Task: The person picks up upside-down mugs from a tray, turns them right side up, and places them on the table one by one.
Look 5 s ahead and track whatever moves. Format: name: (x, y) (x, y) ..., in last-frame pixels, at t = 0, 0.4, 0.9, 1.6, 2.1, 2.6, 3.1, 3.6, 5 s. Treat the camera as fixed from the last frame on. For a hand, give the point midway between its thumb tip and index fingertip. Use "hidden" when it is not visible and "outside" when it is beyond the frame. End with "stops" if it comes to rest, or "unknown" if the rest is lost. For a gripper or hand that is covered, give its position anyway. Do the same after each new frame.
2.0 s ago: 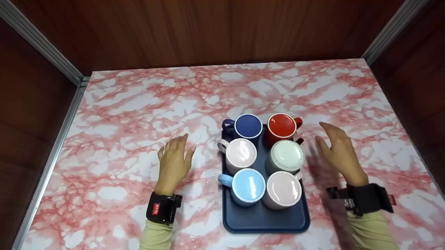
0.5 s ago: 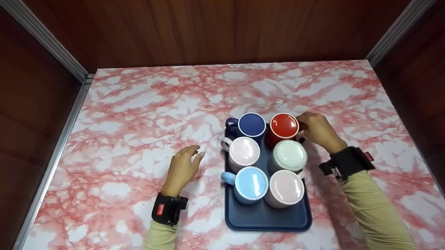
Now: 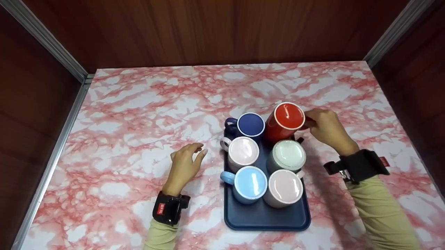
red mug: (285, 122) (287, 115) (271, 116) (255, 122) (249, 121) (215, 111) (187, 111) (182, 117) (182, 116)
left hand: (209, 146) (218, 146) (241, 151) (250, 142) (245, 141) (219, 129) (196, 124) (189, 127) (200, 123)
right hand: (309, 119) (309, 121) (288, 135) (267, 142) (259, 141) (284, 130) (307, 130) (308, 135) (307, 140)

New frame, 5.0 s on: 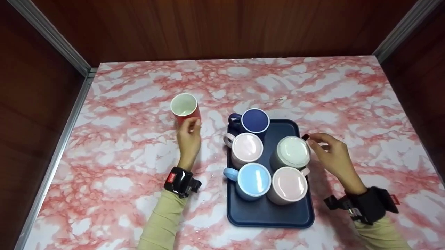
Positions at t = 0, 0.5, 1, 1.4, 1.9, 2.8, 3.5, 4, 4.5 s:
dark blue mug: (254, 124) (254, 124) (255, 124) (257, 125) (258, 125) (255, 115) (267, 108) (274, 118) (276, 122)
left hand: (203, 118) (232, 114) (243, 117) (244, 124) (245, 126) (243, 113) (248, 115) (256, 132) (261, 139)
right hand: (313, 137) (316, 137) (315, 138) (314, 139) (313, 139) (316, 137) (308, 141) (280, 151) (280, 151)

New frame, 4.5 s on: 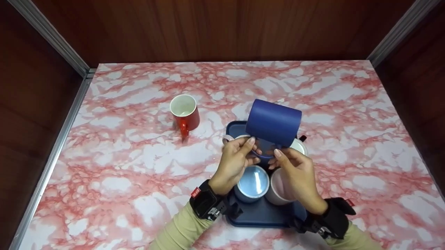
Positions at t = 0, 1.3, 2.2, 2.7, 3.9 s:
dark blue mug: (274, 123) (269, 119) (240, 95) (225, 97) (214, 105)
left hand: (260, 139) (252, 143) (224, 147) (218, 147) (208, 146)
right hand: (278, 151) (283, 145) (254, 110) (234, 105) (219, 108)

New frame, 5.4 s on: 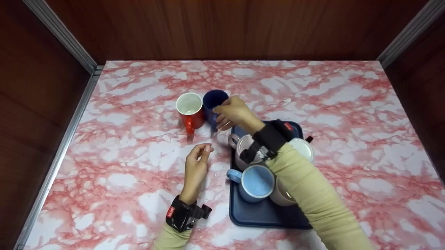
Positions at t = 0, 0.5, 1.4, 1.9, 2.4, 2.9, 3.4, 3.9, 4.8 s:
white ribbed mug with black handle: (297, 153) (297, 153) (297, 153) (297, 153) (297, 156) (293, 154) (288, 150) (286, 149) (292, 132)
left hand: (214, 144) (224, 139) (261, 149) (279, 160) (281, 164) (278, 161) (273, 159) (267, 157) (265, 157)
right hand: (218, 110) (242, 101) (299, 120) (312, 139) (310, 144) (315, 149) (313, 151) (312, 149) (313, 142)

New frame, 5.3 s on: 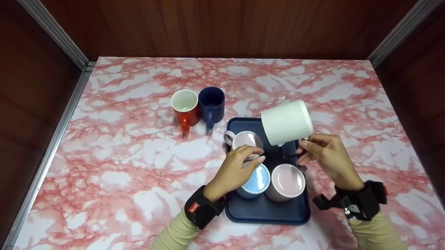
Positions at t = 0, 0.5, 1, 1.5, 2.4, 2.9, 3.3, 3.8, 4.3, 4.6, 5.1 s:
white ribbed mug with black handle: (286, 123) (285, 120) (282, 119) (277, 118) (261, 111) (239, 100) (237, 99) (240, 100) (240, 101) (240, 100) (239, 97)
left hand: (267, 153) (272, 148) (273, 142) (269, 143) (252, 136) (233, 120) (231, 115) (236, 113) (238, 112) (239, 110) (239, 107)
right hand: (302, 142) (294, 142) (290, 144) (282, 144) (295, 142) (308, 144) (310, 145) stops

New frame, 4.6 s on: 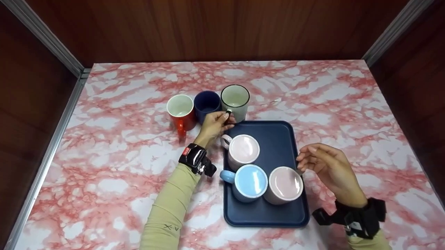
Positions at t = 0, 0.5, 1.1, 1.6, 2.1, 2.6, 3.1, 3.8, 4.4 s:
left hand: (235, 113) (235, 110) (236, 112) (235, 113) (232, 124) (233, 135) (232, 144) (234, 154) (239, 152)
right hand: (310, 148) (309, 147) (311, 147) (315, 148) (306, 150) (298, 153) (297, 153) (300, 154) (302, 154)

